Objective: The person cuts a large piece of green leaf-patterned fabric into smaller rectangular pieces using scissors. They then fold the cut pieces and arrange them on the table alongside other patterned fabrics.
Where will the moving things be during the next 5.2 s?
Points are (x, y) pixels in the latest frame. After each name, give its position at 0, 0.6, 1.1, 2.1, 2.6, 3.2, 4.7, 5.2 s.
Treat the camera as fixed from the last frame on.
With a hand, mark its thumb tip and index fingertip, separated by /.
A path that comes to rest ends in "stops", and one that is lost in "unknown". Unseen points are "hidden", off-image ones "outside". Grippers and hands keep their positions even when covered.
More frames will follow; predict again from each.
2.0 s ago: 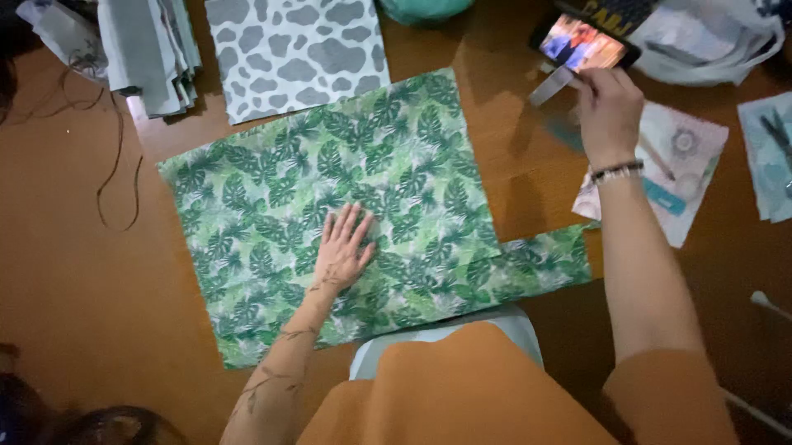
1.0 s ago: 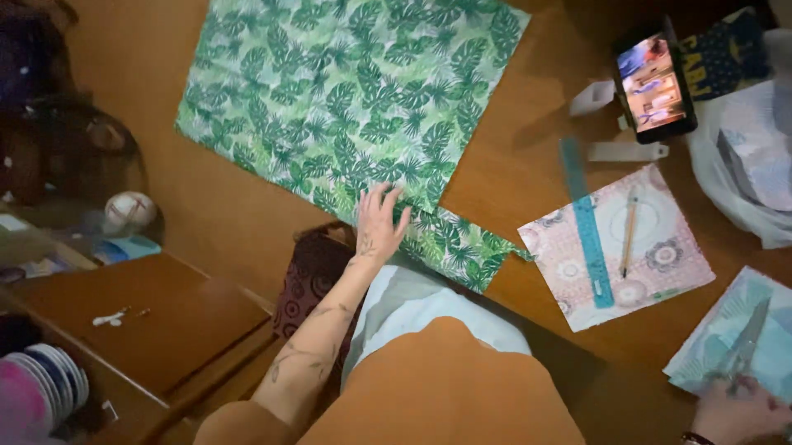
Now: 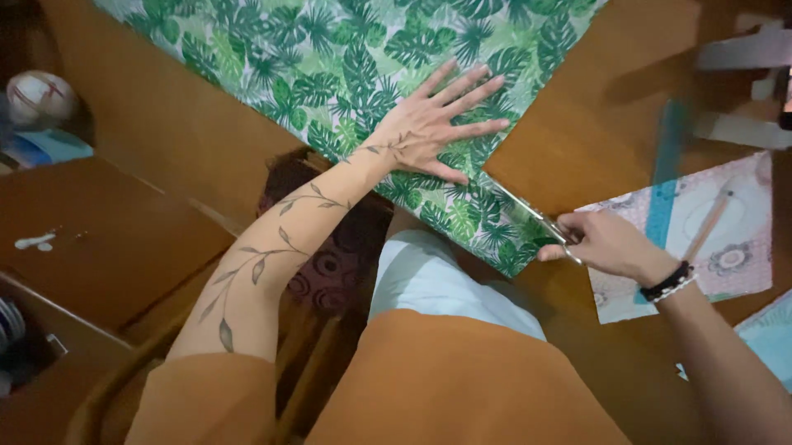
metal scissors: (535, 215) (536, 211) (533, 206) (520, 203) (508, 193) (492, 181) (468, 162) (460, 160)
large green leaf-patterned fabric: (371, 68) (375, 92) (382, 98) (374, 110) (371, 110) (366, 105) hidden hidden
left hand: (470, 191)/(513, 121) (456, 175)/(511, 120) (458, 178)/(512, 121) (448, 170)/(508, 123) stops
right hand: (537, 254)/(571, 250) (540, 248)/(576, 241) (537, 244)/(573, 233) (528, 242)/(566, 234) (519, 234)/(546, 235) (506, 225)/(537, 223) (488, 211)/(525, 199) (479, 209)/(517, 191)

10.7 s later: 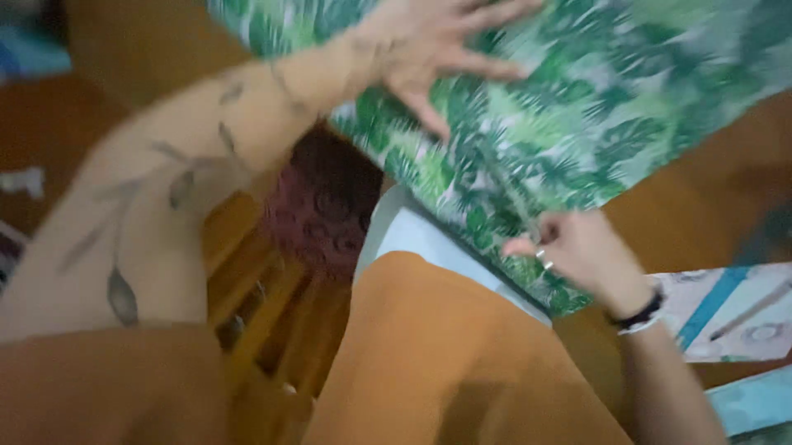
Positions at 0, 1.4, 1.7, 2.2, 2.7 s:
metal scissors: (516, 205) (379, 166) (378, 174) (377, 176) (389, 163)
large green leaf-patterned fabric: (532, 111) outside outside outside outside
left hand: (444, 149)/(533, 81) (388, 74)/(488, 149) (384, 80)/(485, 145) (388, 68)/(488, 146) (387, 62)/(486, 142)
right hand: (504, 250)/(552, 256) (338, 172)/(349, 208) (335, 183)/(335, 199) (338, 188)/(340, 205) (344, 181)/(351, 196)

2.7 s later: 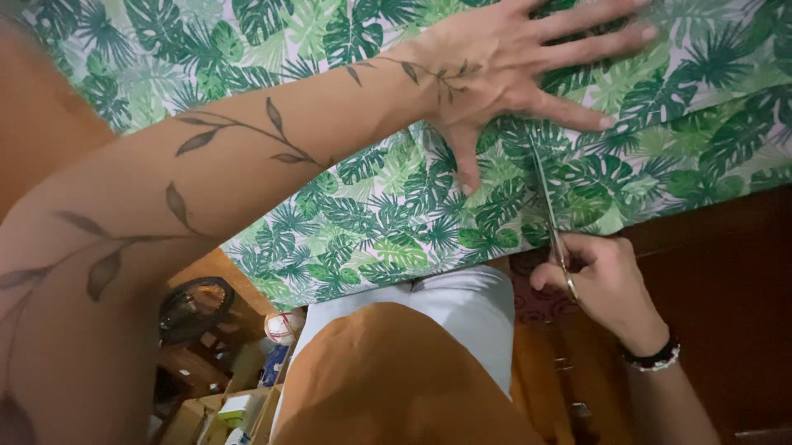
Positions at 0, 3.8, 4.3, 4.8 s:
metal scissors: (552, 222) (521, 134) (513, 94) (510, 91)
large green leaf-patterned fabric: (371, 161) hidden hidden (369, 43)
right hand: (538, 279)/(560, 285) (491, 193)/(515, 210) (502, 160)/(501, 172) (489, 158)/(499, 170)

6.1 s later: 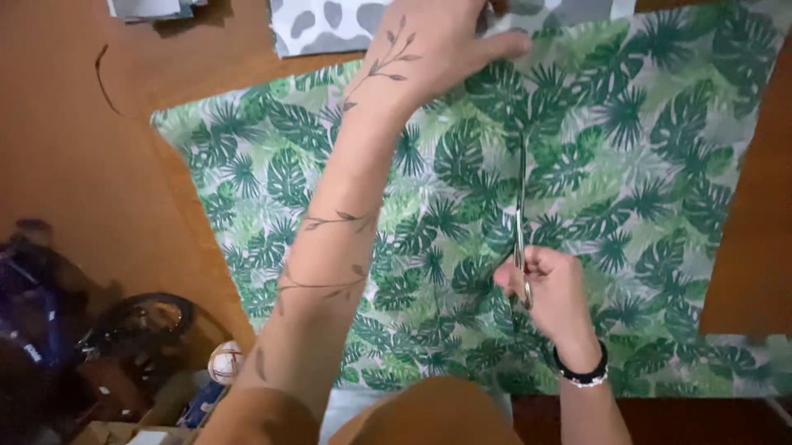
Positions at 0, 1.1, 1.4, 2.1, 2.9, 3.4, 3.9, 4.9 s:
metal scissors: (520, 222) (520, 236) (523, 237) (528, 201) (529, 158) (529, 156) (531, 157) (533, 122)
large green leaf-patterned fabric: (452, 210) (442, 197) (438, 197) (436, 188) stops
left hand: (526, 39)/(489, 31) (525, 28)/(539, 43) (507, 13)/(545, 39) (510, 10)/(545, 30) (497, 23)/(480, 57) (494, 22)/(489, 50) (496, 17)/(486, 46) (497, 21)/(481, 46)
right hand: (501, 265)/(507, 291) (488, 278)/(497, 288) (494, 282)/(498, 291) (491, 252)/(507, 262) (501, 214)/(509, 224) (494, 204)/(510, 223) (497, 211)/(499, 218) (502, 179)/(498, 185)

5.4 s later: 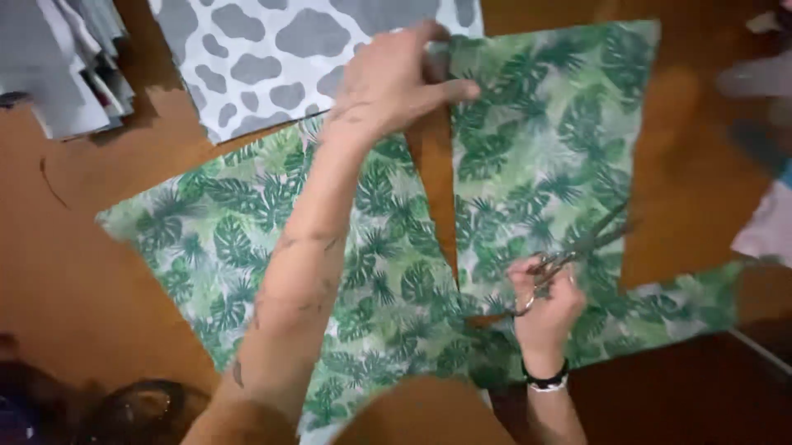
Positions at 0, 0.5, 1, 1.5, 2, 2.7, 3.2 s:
metal scissors: (563, 258) (591, 281) (564, 350) (480, 375) (480, 369) (481, 364) (485, 357)
small rectangular leaf-patterned fabric piece: (547, 161) (573, 217) (528, 263) (529, 261) (531, 262) (506, 269) (508, 272)
left hand: (484, 94)/(448, 42) (472, 252)/(450, 202) (441, 322)/(423, 302) (440, 316)/(406, 280) (468, 283)/(479, 258) (481, 274)/(504, 252) (479, 270)/(502, 251)
right hand: (523, 269)/(519, 273) (545, 295)/(596, 273) (527, 366)/(544, 356) (460, 411)/(465, 412) (467, 395)/(491, 416) (461, 396)/(474, 412) (475, 393)/(477, 402)

